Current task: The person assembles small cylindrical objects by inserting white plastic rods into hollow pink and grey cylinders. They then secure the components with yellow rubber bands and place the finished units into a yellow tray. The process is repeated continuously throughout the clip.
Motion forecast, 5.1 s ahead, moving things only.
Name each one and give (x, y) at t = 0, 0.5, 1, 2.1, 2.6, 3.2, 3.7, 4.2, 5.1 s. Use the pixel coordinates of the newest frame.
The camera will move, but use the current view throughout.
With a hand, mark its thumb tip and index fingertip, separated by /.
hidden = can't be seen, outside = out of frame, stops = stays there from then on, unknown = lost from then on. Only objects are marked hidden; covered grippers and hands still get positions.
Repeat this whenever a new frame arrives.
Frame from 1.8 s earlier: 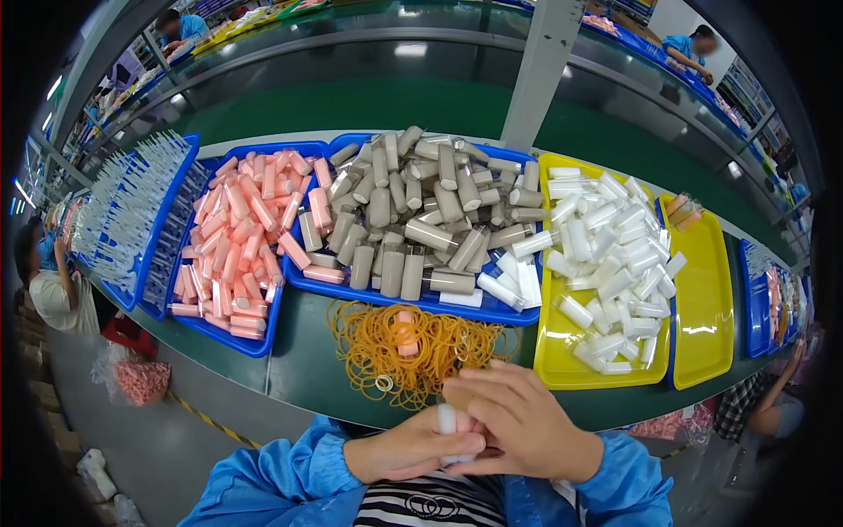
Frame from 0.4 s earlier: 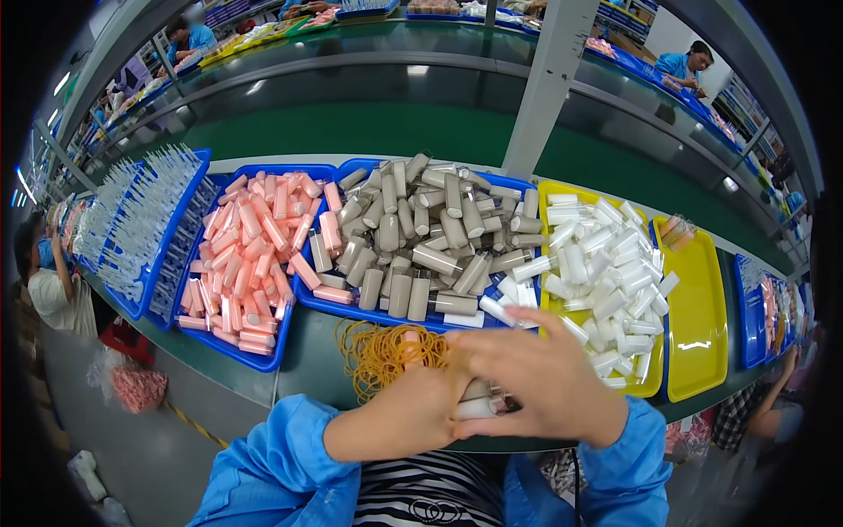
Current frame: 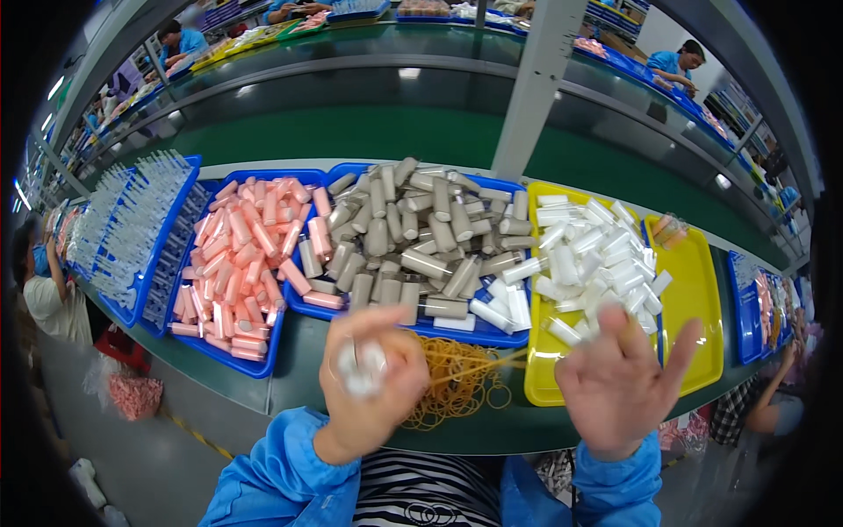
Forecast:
bundle of white, grey and pink cylinders: (361, 365) (458, 410) (478, 400) (491, 389) (501, 394) (496, 384) (502, 403) (496, 391) (672, 236)
yellow rubber band: (474, 365) (466, 395) (460, 417) (499, 387) (506, 392) (494, 386) (500, 405) (490, 399) (672, 236)
left hand: (431, 366)/(414, 343) (470, 396)/(442, 309) (491, 416)/(483, 327) (481, 431)/(488, 361) (471, 425)/(479, 366) (483, 423)/(482, 358) (471, 446)/(475, 400) (474, 432)/(476, 354) (381, 364)/(367, 315)
right hand: (677, 345)/(598, 336) (451, 452)/(460, 374) (469, 430)/(477, 366) (512, 416)/(526, 344) (509, 404)/(523, 348) (492, 418)/(519, 344) (493, 432)/(525, 359) (487, 422)/(519, 357) (679, 247)/(685, 223)

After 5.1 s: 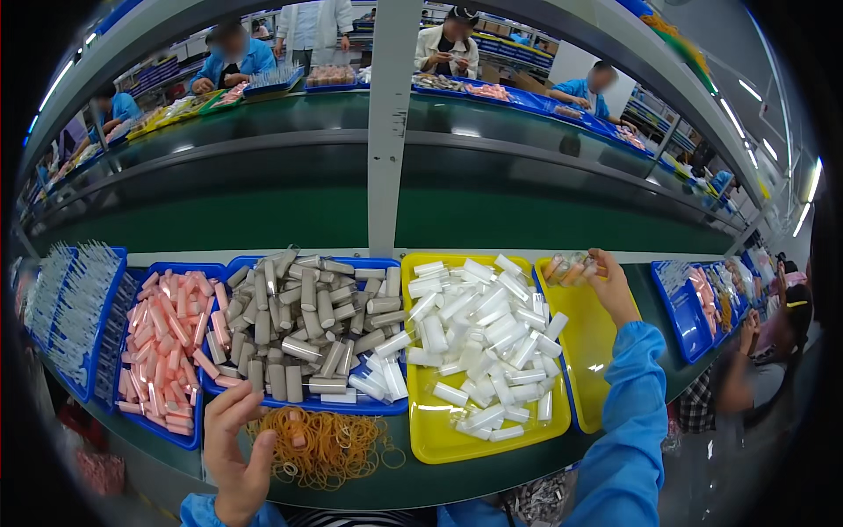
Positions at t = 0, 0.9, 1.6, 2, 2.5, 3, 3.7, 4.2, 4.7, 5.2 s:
white three-rod base: hidden hidden hidden (81, 353) (360, 505) (352, 496) (315, 471) (332, 472) (356, 507) (353, 500)
white cylinder: hidden hidden hidden (448, 396) (401, 430) (371, 472) (317, 443) (336, 447) (365, 478) (352, 467)
grey cylinder: hidden hidden hidden hidden hidden hidden (349, 366) (364, 437) (388, 429) (367, 481)
left hand: (271, 436)/(253, 396) (131, 383)/(129, 376) (84, 349)/(82, 334) (85, 358)/(79, 344) (357, 510)/(366, 496) (349, 497)/(349, 485) (317, 475)/(304, 465) (329, 486)/(334, 474) (344, 511)/(361, 500) (353, 502)/(346, 491)
right hand: (589, 277)/(592, 252) (475, 411)/(473, 406) (496, 387)/(494, 377) (457, 402)/(453, 387) (404, 414)/(405, 394) (371, 475)/(384, 440) (367, 367)/(358, 352) (366, 439)/(359, 415) (393, 398)/(369, 380) (371, 466)/(350, 430)

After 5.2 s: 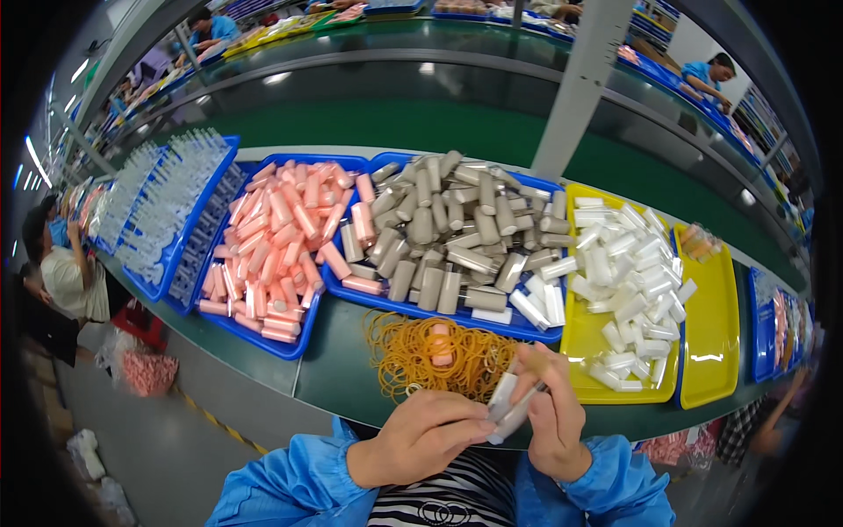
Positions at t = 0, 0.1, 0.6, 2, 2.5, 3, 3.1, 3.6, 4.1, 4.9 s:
yellow rubber band: hidden hidden hidden hidden hidden hidden hidden hidden (537, 393) (507, 360)
white three-rod base: (491, 433) (482, 438) (401, 373) (456, 398) (496, 438) (489, 429) (487, 420) hidden hidden hidden
white cylinder: (502, 394) (503, 398) (386, 344) (442, 363) (489, 400) (485, 386) (488, 382) (498, 370) (411, 348) (485, 382)
grey cylinder: (519, 411) (514, 421) (402, 340) (467, 369) (509, 412) (507, 389) (507, 384) hidden hidden hidden
pink cylinder: (441, 345) (441, 345) (444, 352) (505, 357) (541, 353) (514, 399) (515, 395) (516, 372) (435, 344) (505, 390)
left hand: (480, 436)/(488, 422) (476, 438)/(481, 423) (402, 379)/(386, 364) (447, 413)/(465, 399) (470, 451)/(511, 437) (477, 434)/(484, 409) (484, 431)/(470, 368) (534, 389)/(542, 353) (465, 363)/(457, 357) (521, 411)/(518, 395)
right hand: (527, 394)/(515, 351) (526, 408)/(515, 363) (454, 370)/(449, 340) (507, 360)/(506, 316) (550, 339)/(535, 312) (517, 395)/(509, 354) (521, 393)/(511, 349) (509, 402)/(507, 330) (541, 414)/(542, 395) (504, 398)/(505, 359)

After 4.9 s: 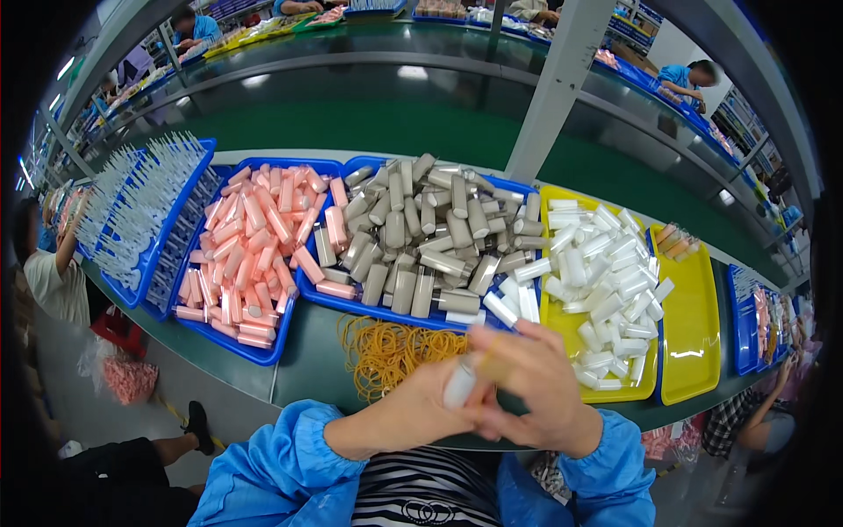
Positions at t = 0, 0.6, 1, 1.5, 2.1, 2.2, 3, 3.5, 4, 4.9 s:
yellow rubber band: (479, 362) (535, 330) (486, 386) (471, 390) (499, 411) (496, 417) (492, 404) (506, 395) (502, 404) (512, 388)
white three-rod base: hidden (461, 430) (460, 420) (459, 410) (495, 444) (493, 451) (486, 432) (471, 407) (471, 412) (495, 422)
white cylinder: (460, 385) (446, 409) (473, 395) (478, 386) (501, 411) (498, 419) (492, 400) (507, 403) (504, 404) (518, 405)
grey cylinder: hidden hidden (471, 375) (477, 391) (484, 409) (481, 417) (493, 400) (500, 389) (504, 390) hidden
pink cylinder: (479, 391) (479, 407) hidden hidden hidden hidden (511, 403) (512, 409) (513, 416) (510, 388)
left hand: (496, 412)/(494, 396) (510, 389)/(492, 360) (486, 385)/(459, 289) (499, 422)/(495, 339) (482, 450)/(489, 360) (478, 453)/(492, 374) (490, 416)/(501, 372) (482, 431)/(489, 365) (475, 432)/(487, 376) (477, 404)/(503, 404)
right hand: (478, 400)/(478, 361) (578, 331)/(553, 273) (473, 414)/(475, 351) (494, 421)/(504, 354) (500, 441)/(508, 366) (499, 446)/(504, 377) (495, 424)/(515, 377) (522, 413)/(529, 360) (515, 424)/(536, 370) (537, 373)/(519, 350)

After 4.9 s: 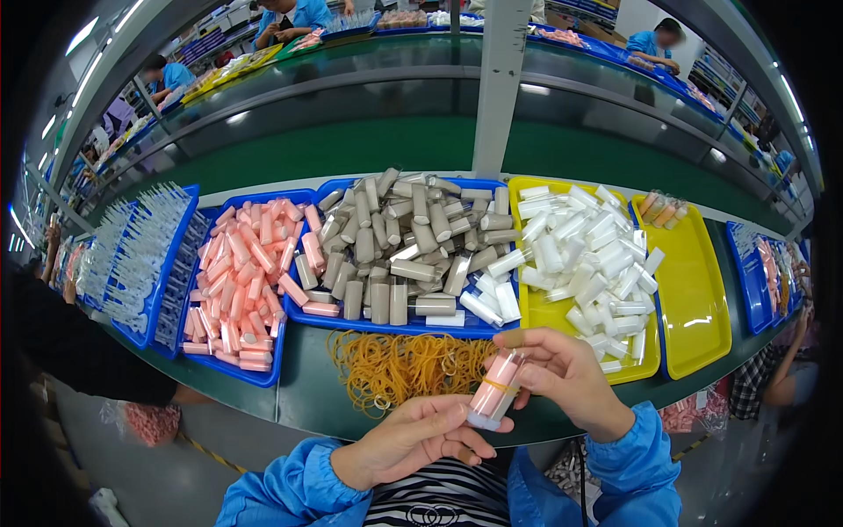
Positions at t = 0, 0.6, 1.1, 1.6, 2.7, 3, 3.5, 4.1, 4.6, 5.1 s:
yellow rubber band: (497, 385) (700, 238) hidden hidden hidden hidden hidden hidden hidden hidden
white three-rod base: (483, 420) (694, 244) hidden hidden hidden hidden hidden hidden hidden hidden
pink cylinder: (495, 385) (700, 238) hidden hidden hidden hidden hidden hidden hidden hidden
white three-rod base: hidden hidden hidden hidden (473, 432) (478, 441) (472, 443) (468, 431) (429, 410) (430, 406)
white cylinder: hidden hidden hidden hidden (533, 338) (527, 351) (523, 362) (499, 401) (441, 377) (436, 372)
grey cylinder: (457, 275) (457, 275) (457, 275) (457, 275) (457, 275) (457, 275) (457, 275) (457, 275) (455, 276) (489, 310)
left hand: (461, 404)/(495, 402) (380, 398)/(409, 372) (296, 359)/(309, 337) (163, 271)/(161, 266) (471, 446)/(484, 421) (473, 452)/(490, 430) (468, 449)/(483, 431) (460, 436)/(465, 417) (428, 419)/(419, 402) (427, 417)/(436, 398)
right hand: (518, 367)/(500, 345) (707, 224)/(715, 222) (686, 217)/(694, 204) (713, 271)/(719, 254) (545, 333)/(538, 299) (543, 348)/(539, 308) (540, 354)/(532, 317) (514, 391)/(513, 360) (485, 287)/(470, 272) (495, 323)/(491, 293)

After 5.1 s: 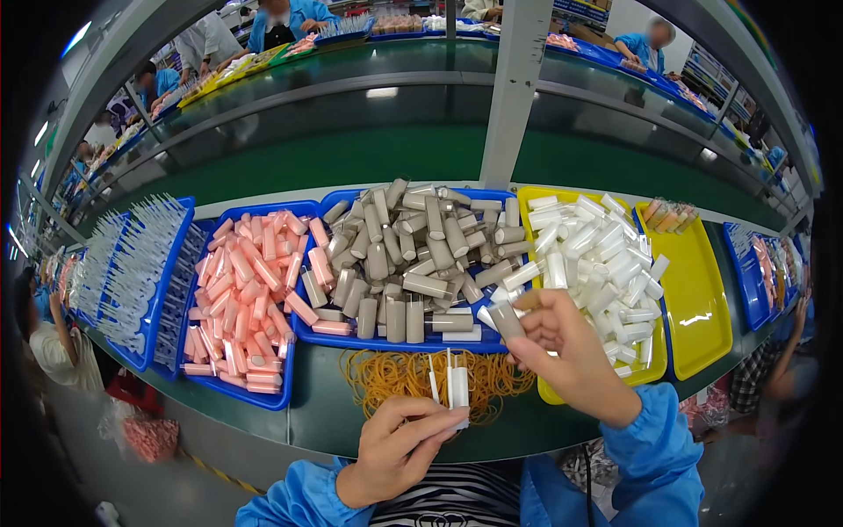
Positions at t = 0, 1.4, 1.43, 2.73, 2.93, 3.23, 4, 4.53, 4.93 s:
white three-rod base: (454, 422) (506, 445) (506, 446) (349, 399) (364, 402) (417, 428) (458, 447) (463, 444) (452, 456)
white cylinder: (460, 387) (511, 415) (511, 416) (319, 382) (341, 380) (396, 395) (442, 415) (444, 412) (443, 423)
grey cylinder: (507, 323) (539, 388) (540, 390) (340, 372) (362, 375) (418, 397) (462, 419) (463, 414) hidden
pink cylinder: (302, 308) (302, 308) (302, 308) (301, 296) (366, 356) (459, 332) (485, 384) (483, 398) (472, 432)
left hand: (450, 432)/(462, 414) (485, 455)/(509, 447) (486, 456)/(510, 448) (356, 407)/(347, 390) (375, 416)/(376, 394) (412, 442)/(427, 424) (442, 466)/(466, 452) (447, 469)/(471, 451) (456, 448)/(456, 398)
right hand: (518, 337)/(512, 307) (548, 371)/(546, 346) (549, 372)/(546, 346) (304, 308)/(307, 288) (357, 361)/(350, 331) (443, 327)/(436, 305) (470, 359)/(454, 357) (466, 384)/(449, 373) (456, 418)/(432, 377)

